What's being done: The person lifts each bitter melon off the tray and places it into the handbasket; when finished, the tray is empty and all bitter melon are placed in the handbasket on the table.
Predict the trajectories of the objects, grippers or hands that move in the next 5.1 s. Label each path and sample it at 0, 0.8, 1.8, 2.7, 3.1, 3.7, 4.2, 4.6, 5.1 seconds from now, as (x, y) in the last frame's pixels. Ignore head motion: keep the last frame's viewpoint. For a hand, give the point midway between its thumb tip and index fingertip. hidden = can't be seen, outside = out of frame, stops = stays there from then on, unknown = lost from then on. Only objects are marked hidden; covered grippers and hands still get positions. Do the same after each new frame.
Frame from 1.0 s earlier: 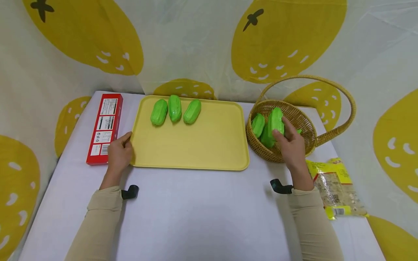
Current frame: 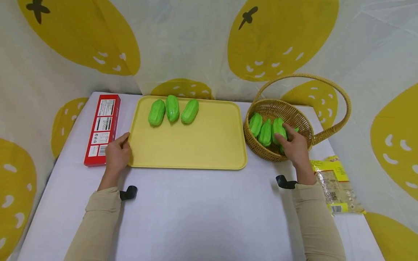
right hand: (285, 127) (290, 127) (265, 116) (232, 112) (218, 112) (205, 113) (196, 111) (193, 107) (192, 105)

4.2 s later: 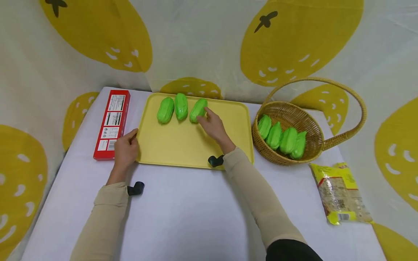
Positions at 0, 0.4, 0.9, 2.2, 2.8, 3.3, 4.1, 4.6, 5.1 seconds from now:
green bitter melon: (198, 110) (198, 109) (198, 110) (199, 110) (207, 110) (230, 116) (266, 126) (277, 126) (276, 126)
right hand: (205, 110) (202, 106) (201, 104) (205, 105) (212, 107) (237, 114) (274, 123) (286, 122) (282, 122)

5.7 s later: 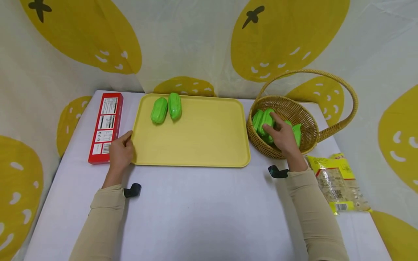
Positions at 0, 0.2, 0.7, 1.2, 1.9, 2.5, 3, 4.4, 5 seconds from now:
right hand: (272, 117) (273, 117) (280, 116) (266, 114) (237, 110) (213, 105) (199, 106) (178, 105) (176, 105)

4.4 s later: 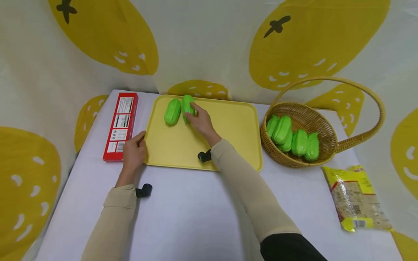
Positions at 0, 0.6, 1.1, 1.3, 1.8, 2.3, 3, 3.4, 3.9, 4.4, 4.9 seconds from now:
green bitter melon: (188, 107) (188, 106) (188, 106) (188, 107) (188, 108) (194, 109) (204, 111) (213, 113) (230, 113) (249, 116) (266, 119)
right hand: (191, 107) (189, 107) (190, 108) (190, 108) (192, 110) (199, 112) (210, 115) (219, 118) (237, 119) (257, 121) (275, 124)

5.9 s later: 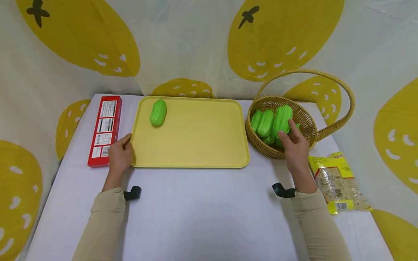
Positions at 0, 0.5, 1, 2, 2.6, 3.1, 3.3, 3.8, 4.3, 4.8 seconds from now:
right hand: (290, 124) (290, 123) (288, 124) (287, 120) (248, 113) (213, 108) (203, 108) (177, 108) (167, 109) (162, 107)

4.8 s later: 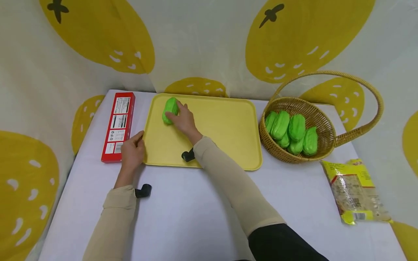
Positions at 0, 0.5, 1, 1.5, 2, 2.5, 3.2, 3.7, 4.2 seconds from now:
green bitter melon: (170, 110) (170, 110) (171, 111) (173, 110) (182, 109) (197, 112) (248, 119) (292, 126) (317, 132)
right hand: (175, 105) (174, 107) (176, 106) (178, 106) (189, 105) (206, 110) (260, 120) (305, 126) (330, 132)

